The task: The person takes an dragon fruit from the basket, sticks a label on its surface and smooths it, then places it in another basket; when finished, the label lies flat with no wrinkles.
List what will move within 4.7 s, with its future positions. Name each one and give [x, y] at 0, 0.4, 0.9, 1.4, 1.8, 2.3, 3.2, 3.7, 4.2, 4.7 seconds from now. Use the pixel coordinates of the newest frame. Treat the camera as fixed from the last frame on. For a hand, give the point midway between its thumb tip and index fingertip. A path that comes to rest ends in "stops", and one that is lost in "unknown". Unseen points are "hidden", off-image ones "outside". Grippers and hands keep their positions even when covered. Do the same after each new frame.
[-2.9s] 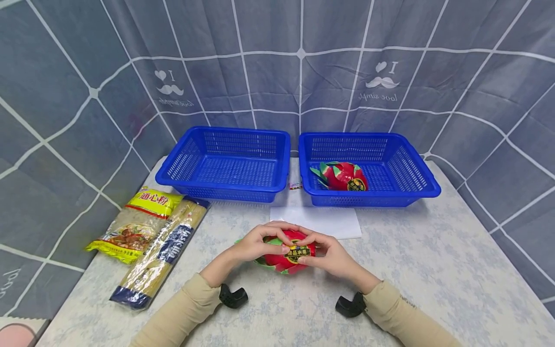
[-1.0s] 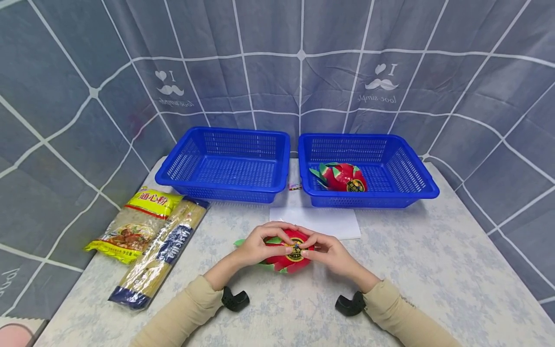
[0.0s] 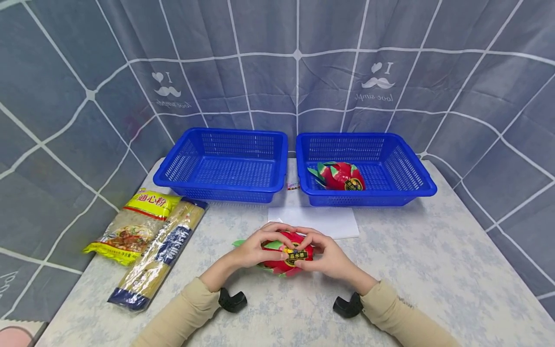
red dragon fruit with label: [286, 254] [288, 252] [285, 253] [283, 254] [284, 254] [285, 254] [287, 253] [306, 255] [382, 167] [380, 169]
left hand: [286, 254] [288, 255] [285, 250] [281, 253] [281, 257] [278, 258] [285, 254] [292, 236] [297, 194] [309, 192]
right hand: [295, 258] [294, 260] [296, 257] [290, 255] [285, 259] [291, 258] [294, 254] [319, 243] [399, 165] [384, 161]

